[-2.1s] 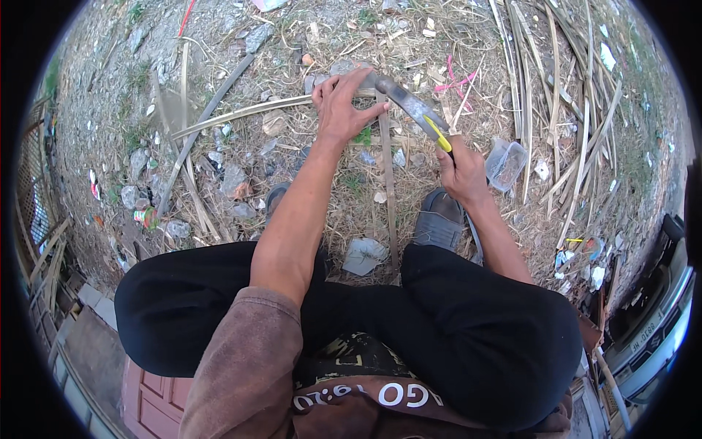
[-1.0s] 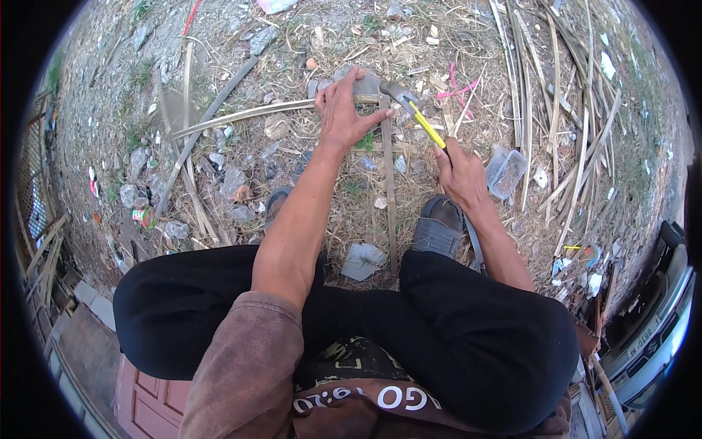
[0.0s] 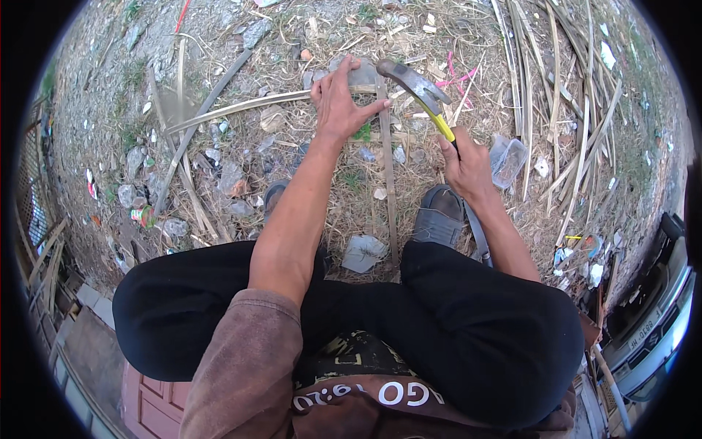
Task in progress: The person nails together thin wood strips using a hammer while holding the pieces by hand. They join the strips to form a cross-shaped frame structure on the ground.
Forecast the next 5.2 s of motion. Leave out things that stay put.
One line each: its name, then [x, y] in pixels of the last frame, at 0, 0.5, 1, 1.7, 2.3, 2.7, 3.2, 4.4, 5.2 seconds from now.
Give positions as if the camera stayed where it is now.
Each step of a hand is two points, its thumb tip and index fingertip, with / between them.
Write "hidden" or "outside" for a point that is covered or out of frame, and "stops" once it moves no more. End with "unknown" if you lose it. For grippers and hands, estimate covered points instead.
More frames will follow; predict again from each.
claw hammer with yellow handle: [437, 119] [420, 115] [440, 115] [419, 121] [459, 108] [455, 133] [434, 74] [601, 97] [446, 111]
L-shaped frame of two joined wood strips: [381, 91] [382, 91] [381, 90] [383, 92] [382, 90] [375, 79] outside outside [373, 79]
left hand: [387, 107]/[348, 57] [386, 108]/[352, 58] [389, 107]/[353, 56] [389, 109]/[352, 58] [366, 101]/[357, 73] [350, 85]/[340, 68] outside unknown
right hand: [437, 141]/[446, 139] [431, 139]/[442, 141] [435, 137]/[446, 138] [432, 141]/[441, 143] [455, 135]/[458, 148] [446, 161]/[447, 171] [392, 130]/[405, 118] [546, 103]/[546, 109] [438, 151]/[439, 161]

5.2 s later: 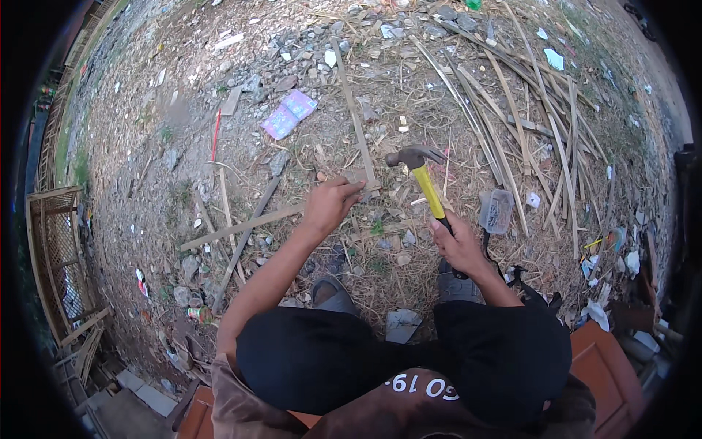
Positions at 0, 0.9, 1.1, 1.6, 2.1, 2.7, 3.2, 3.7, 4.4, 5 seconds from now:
claw hammer with yellow handle: [429, 192] [403, 197] [408, 191] [404, 198] [407, 191] [406, 234] [405, 222] [407, 213] [410, 217] [409, 210]
right hand: [431, 225]/[436, 232] [420, 213]/[429, 218] [424, 209]/[432, 217] [421, 214]/[431, 219] [423, 209]/[432, 214] [428, 238]/[431, 227] [427, 233]/[427, 219] [428, 226]/[429, 213] [432, 222]/[432, 210] [430, 219]/[432, 207]

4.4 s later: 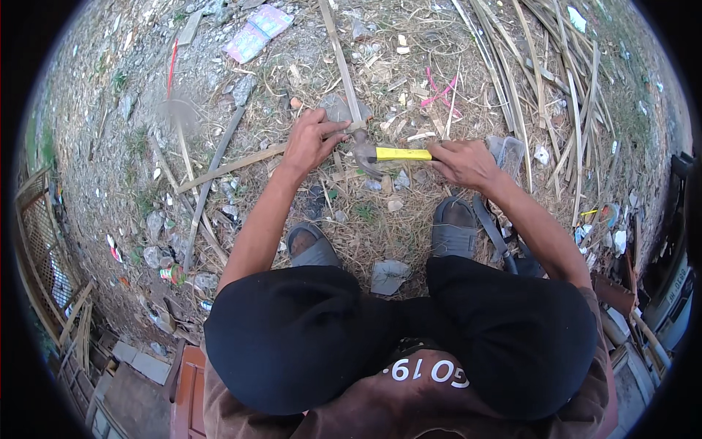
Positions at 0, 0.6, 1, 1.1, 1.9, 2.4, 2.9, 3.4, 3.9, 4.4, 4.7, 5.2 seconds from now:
claw hammer with yellow handle: [404, 155] [402, 146] [397, 152] [401, 139] [419, 131] [409, 120] [402, 139] [409, 124] [428, 124] [482, 85] outside hidden
L-shaped frame of two joined wood strips: [358, 125] [357, 126] [355, 127] [354, 123] [357, 127] [355, 126] [356, 126] [353, 125] [351, 121] outside outside hidden
left hand: [340, 139]/[345, 122] [340, 139]/[345, 122] [339, 140]/[342, 124] [340, 140]/[342, 124] [341, 141]/[345, 121] [340, 139]/[343, 120] [340, 140]/[343, 122] [339, 138]/[341, 121] [329, 136]/[332, 117] [293, 8]/outside outside unknown
right hand: [429, 163]/[430, 149] [427, 160]/[429, 146] [421, 160]/[427, 151] [422, 158]/[429, 150] [425, 156]/[432, 155] [424, 145]/[434, 149] [416, 154]/[426, 155] [417, 153]/[425, 154] [433, 151]/[436, 156] [444, 129]/[459, 90] [434, 22]/outside outside

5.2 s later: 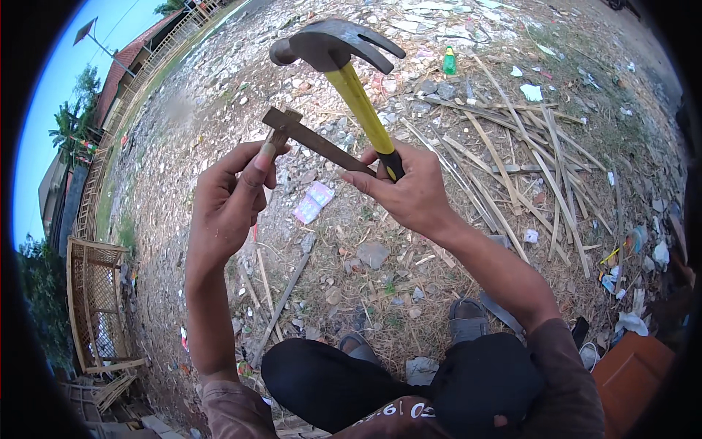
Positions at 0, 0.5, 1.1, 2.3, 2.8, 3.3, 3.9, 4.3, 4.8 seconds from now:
claw hammer with yellow handle: [362, 110] [353, 120] [429, 168] [410, 276] [415, 270] [414, 272] [408, 271] [447, 236] [468, 246]
L-shaped frame of two joined wood strips: [285, 123] [286, 137] [329, 187] [382, 268] [380, 267] [382, 268] [378, 269] [357, 227] [206, 105]
left hand: [266, 157]/[285, 152] [263, 166]/[282, 164] [316, 208]/[314, 203] [371, 279]/[372, 270] [370, 278]/[371, 270] [371, 276]/[372, 267] [368, 278]/[369, 271] [343, 242]/[344, 228] [197, 134]/[201, 124]
right hand: [345, 179]/[362, 171] [347, 188]/[363, 174] [422, 203]/[421, 208] [420, 289]/[423, 280] [418, 284]/[419, 275] [421, 283]/[425, 277] [421, 279]/[428, 277] [448, 258]/[454, 262] [462, 268]/[466, 273]

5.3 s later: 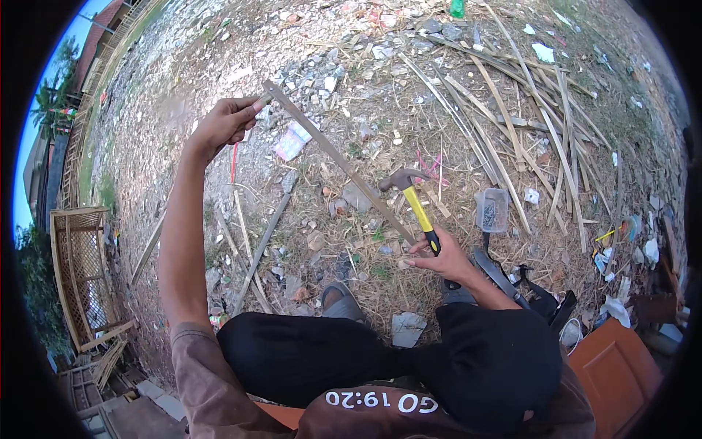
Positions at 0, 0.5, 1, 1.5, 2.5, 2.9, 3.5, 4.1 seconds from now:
claw hammer with yellow handle: [418, 210] [438, 192] [459, 200] [464, 216] [506, 135] [483, 148] [492, 186] [464, 192]
L-shaped frame of two joined wood strips: [272, 90] [301, 91] [365, 137] [368, 170] [371, 171] [373, 171] [364, 157] [198, 19]
single thin wood strip: [501, 110] [501, 110] [501, 110] [501, 110] [495, 95] [454, 121] [465, 154] [442, 132]
left hand: [263, 105]/[268, 106] [287, 104]/[296, 101] [347, 144]/[349, 151] [354, 173]/[357, 180] [347, 190]/[351, 173] [339, 179]/[343, 166] [323, 180]/[323, 173] [151, 82]/[150, 71]
right hand: [411, 259]/[424, 240] [428, 240]/[445, 218] [446, 242]/[462, 235] [452, 248]/[467, 248] [511, 164]/[520, 163] [466, 182]/[477, 184] [471, 220]/[486, 221] [447, 234]/[462, 229]

